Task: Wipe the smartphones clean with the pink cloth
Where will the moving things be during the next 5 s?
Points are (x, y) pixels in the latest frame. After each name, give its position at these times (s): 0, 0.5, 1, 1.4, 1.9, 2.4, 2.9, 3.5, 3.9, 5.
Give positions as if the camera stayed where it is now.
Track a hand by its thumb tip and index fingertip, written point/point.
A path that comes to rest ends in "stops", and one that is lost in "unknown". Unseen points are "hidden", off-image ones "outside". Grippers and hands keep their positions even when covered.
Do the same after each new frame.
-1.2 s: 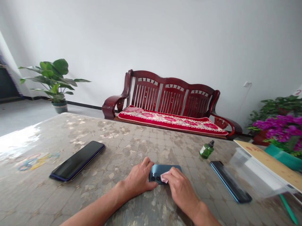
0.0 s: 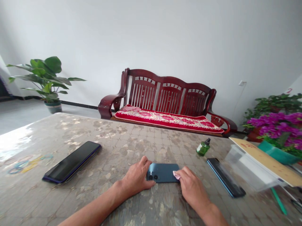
small pink cloth: (176, 175) (157, 176) (159, 174) (173, 166) (165, 165) (160, 167) (156, 167) (159, 171) (164, 168) (164, 166)
right hand: (182, 176)/(175, 177) (161, 178)/(154, 179) (165, 175)/(157, 176) (177, 167)/(171, 168) (169, 166)/(163, 167) (164, 169)/(158, 169) (161, 169)/(154, 170) (164, 172)/(157, 173) (169, 169)/(162, 170) (167, 168)/(161, 166)

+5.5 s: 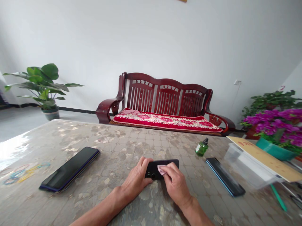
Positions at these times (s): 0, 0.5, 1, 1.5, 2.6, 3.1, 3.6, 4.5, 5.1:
small pink cloth: (162, 169) (161, 169) (165, 163) (164, 164) (168, 162) (170, 161) (170, 161) (163, 164) (158, 165)
left hand: (146, 179)/(153, 164) (150, 169)/(152, 168) (151, 170)/(153, 169) (151, 171)/(153, 169) (149, 168)/(151, 168) stops
right hand: (165, 171)/(159, 169) (166, 172)/(159, 168) (169, 164)/(164, 161) (167, 166)/(162, 163) (173, 163)/(167, 161) (174, 163)/(168, 160) (174, 163)/(168, 159) (167, 166)/(161, 163) (162, 167)/(156, 165)

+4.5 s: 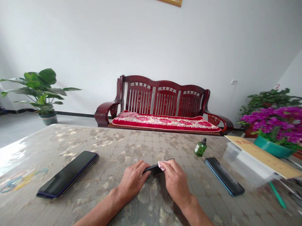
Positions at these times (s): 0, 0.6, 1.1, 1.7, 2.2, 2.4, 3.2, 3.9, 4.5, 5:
small pink cloth: (161, 166) (156, 167) (157, 168) (160, 166) (167, 163) (162, 165) (173, 158) (177, 165) (173, 154) (170, 160)
left hand: (148, 171)/(149, 171) (148, 171)/(150, 170) (148, 171)/(150, 170) (148, 171)/(150, 170) (148, 171)/(149, 170) (148, 171)/(149, 171) (148, 171)/(149, 170) (147, 171)/(149, 171) (148, 174)/(148, 173) (142, 166)/(142, 158)
right hand: (166, 167)/(160, 165) (161, 169)/(155, 167) (161, 169)/(154, 166) (164, 168)/(157, 165) (170, 164)/(165, 162) (166, 167)/(160, 164) (177, 160)/(172, 157) (178, 163)/(174, 162) (174, 155)/(173, 151) (171, 161)/(169, 158)

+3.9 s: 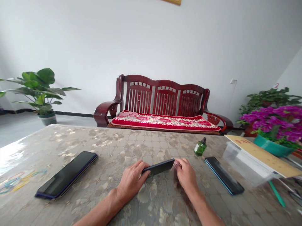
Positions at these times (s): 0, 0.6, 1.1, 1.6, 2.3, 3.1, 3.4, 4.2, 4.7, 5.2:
dark teal smartphone: (159, 167) (158, 168) (154, 170) (151, 181) (143, 191) stops
small pink cloth: (176, 164) (173, 154) (170, 159) (161, 174) (150, 190) (151, 189) (151, 189) (155, 174) (148, 182) (147, 169)
left hand: (147, 171)/(149, 171) (148, 174)/(148, 172) (142, 166)/(141, 158) (141, 165)/(142, 157) (145, 166)/(152, 163) (147, 167)/(153, 166) (147, 169)/(154, 166) (135, 199)/(142, 195) (137, 221)/(143, 202) (136, 223)/(143, 204)
right hand: (178, 162)/(174, 162) (174, 154)/(173, 151) (170, 160)/(169, 158) (167, 173)/(160, 174) (155, 189)/(148, 193) (156, 188)/(149, 191) (156, 188)/(149, 192) (160, 175)/(154, 172) (152, 186)/(144, 188) (151, 171)/(145, 173)

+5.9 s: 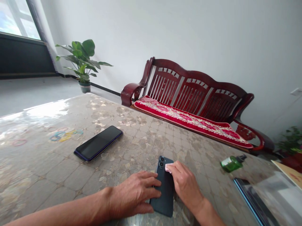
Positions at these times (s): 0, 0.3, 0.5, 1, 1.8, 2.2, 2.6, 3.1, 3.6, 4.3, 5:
small pink cloth: (169, 167) (167, 158) (161, 155) (166, 172) (167, 169) (166, 172) (159, 163) (158, 176) (161, 181) (167, 173) (171, 166)
left hand: (155, 217)/(163, 201) (155, 216)/(163, 201) (154, 214)/(162, 200) (154, 212)/(164, 200) (153, 214)/(162, 199) (156, 212)/(160, 203) (157, 211)/(157, 209) (157, 211)/(154, 209) (158, 212)/(154, 211) (157, 213)/(157, 211) (157, 212)/(159, 210)
right hand: (174, 170)/(166, 170) (170, 158)/(165, 160) (165, 155)/(159, 157) (171, 175)/(163, 175) (172, 170)/(165, 170) (171, 173)/(164, 173) (163, 164)/(157, 165) (163, 177)/(156, 179) (166, 185)/(158, 186) (174, 175)/(165, 175) (173, 163)/(171, 160)

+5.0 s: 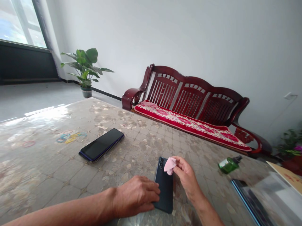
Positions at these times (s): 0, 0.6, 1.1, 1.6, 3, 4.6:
small pink cloth: (170, 166) (170, 164) (169, 173) (168, 163) (167, 169) (161, 171)
right hand: (171, 163)/(170, 161) (171, 164)/(171, 157) (175, 176)/(168, 175) (173, 167)/(165, 163) (174, 173)/(163, 168) (166, 175)/(159, 174)

